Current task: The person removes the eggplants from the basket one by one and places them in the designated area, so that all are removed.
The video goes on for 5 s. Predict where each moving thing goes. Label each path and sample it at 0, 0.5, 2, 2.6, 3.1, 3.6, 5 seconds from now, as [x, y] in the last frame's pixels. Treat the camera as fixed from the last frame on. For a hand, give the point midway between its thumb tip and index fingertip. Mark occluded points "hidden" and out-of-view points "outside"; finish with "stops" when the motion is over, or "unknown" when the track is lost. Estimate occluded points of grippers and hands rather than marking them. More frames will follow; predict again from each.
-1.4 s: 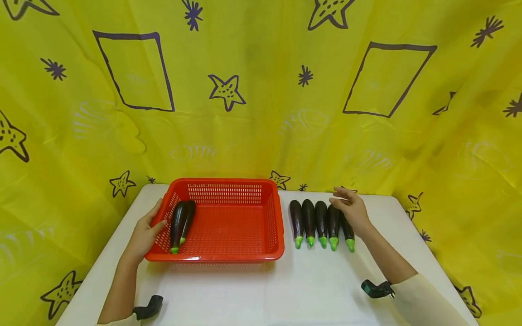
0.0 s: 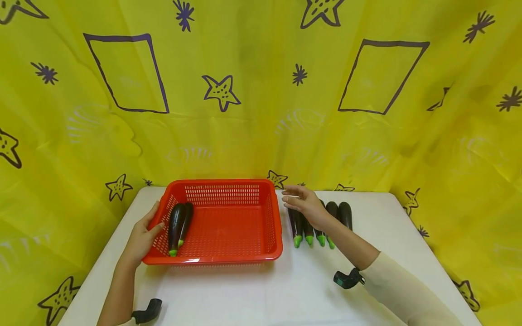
right hand: [288, 193] [272, 191] [233, 185] [227, 183] [219, 185] [209, 192] [191, 205]

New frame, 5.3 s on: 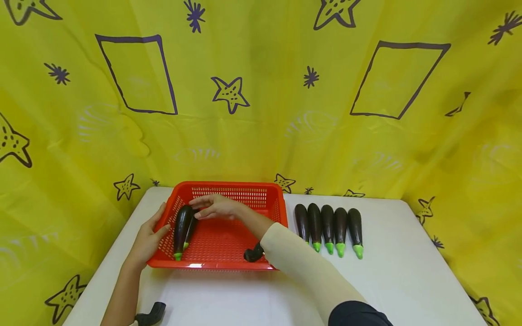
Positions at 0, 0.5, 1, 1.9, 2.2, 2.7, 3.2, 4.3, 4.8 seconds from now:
dark purple eggplant with green stem: [181, 231] [181, 231] [181, 231] [182, 230] [182, 231] [187, 231] [187, 230] [191, 224] [196, 221]

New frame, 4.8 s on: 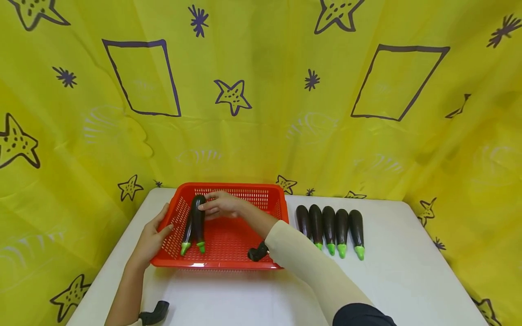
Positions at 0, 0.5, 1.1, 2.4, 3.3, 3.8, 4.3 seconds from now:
dark purple eggplant with green stem: [198, 221] [208, 218] [220, 215] [234, 220] [254, 215] [263, 215] [277, 214]
right hand: [204, 204] [212, 203] [224, 200] [238, 205] [260, 199] [268, 199] [281, 198]

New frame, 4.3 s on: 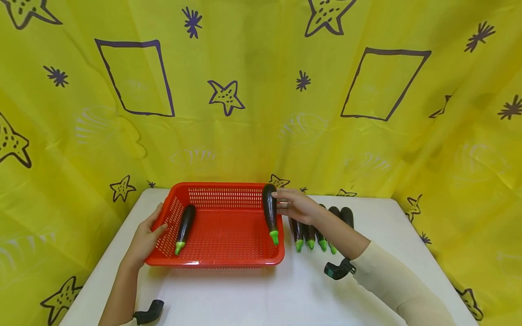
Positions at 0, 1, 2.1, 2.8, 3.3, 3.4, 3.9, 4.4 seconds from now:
dark purple eggplant with green stem: [270, 212] [300, 217] [325, 218] [346, 219] [354, 221] [355, 221] [360, 226] [360, 229]
right hand: [274, 196] [305, 203] [335, 200] [356, 202] [362, 204] [363, 205] [369, 210] [368, 213]

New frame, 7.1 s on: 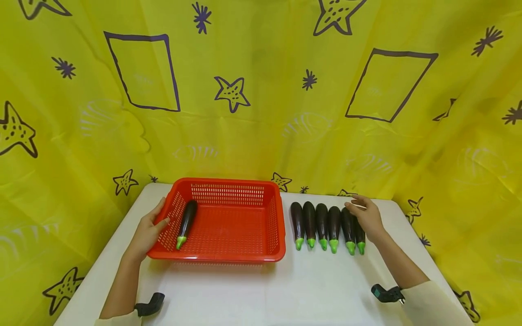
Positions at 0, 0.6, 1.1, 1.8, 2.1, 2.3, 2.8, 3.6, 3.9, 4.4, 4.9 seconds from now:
right hand: [354, 199] [331, 198] [312, 195] [287, 191] [277, 189] [271, 188] [257, 188] [233, 190] [230, 192] [227, 187] [221, 185]

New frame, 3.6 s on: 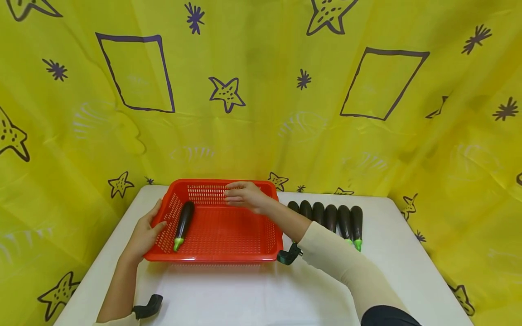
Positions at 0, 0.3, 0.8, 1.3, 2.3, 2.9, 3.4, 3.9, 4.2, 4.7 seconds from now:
right hand: [229, 190] [227, 192] [223, 188] [218, 186] [206, 198] [200, 201] [196, 205] [196, 207] [195, 208] [193, 212]

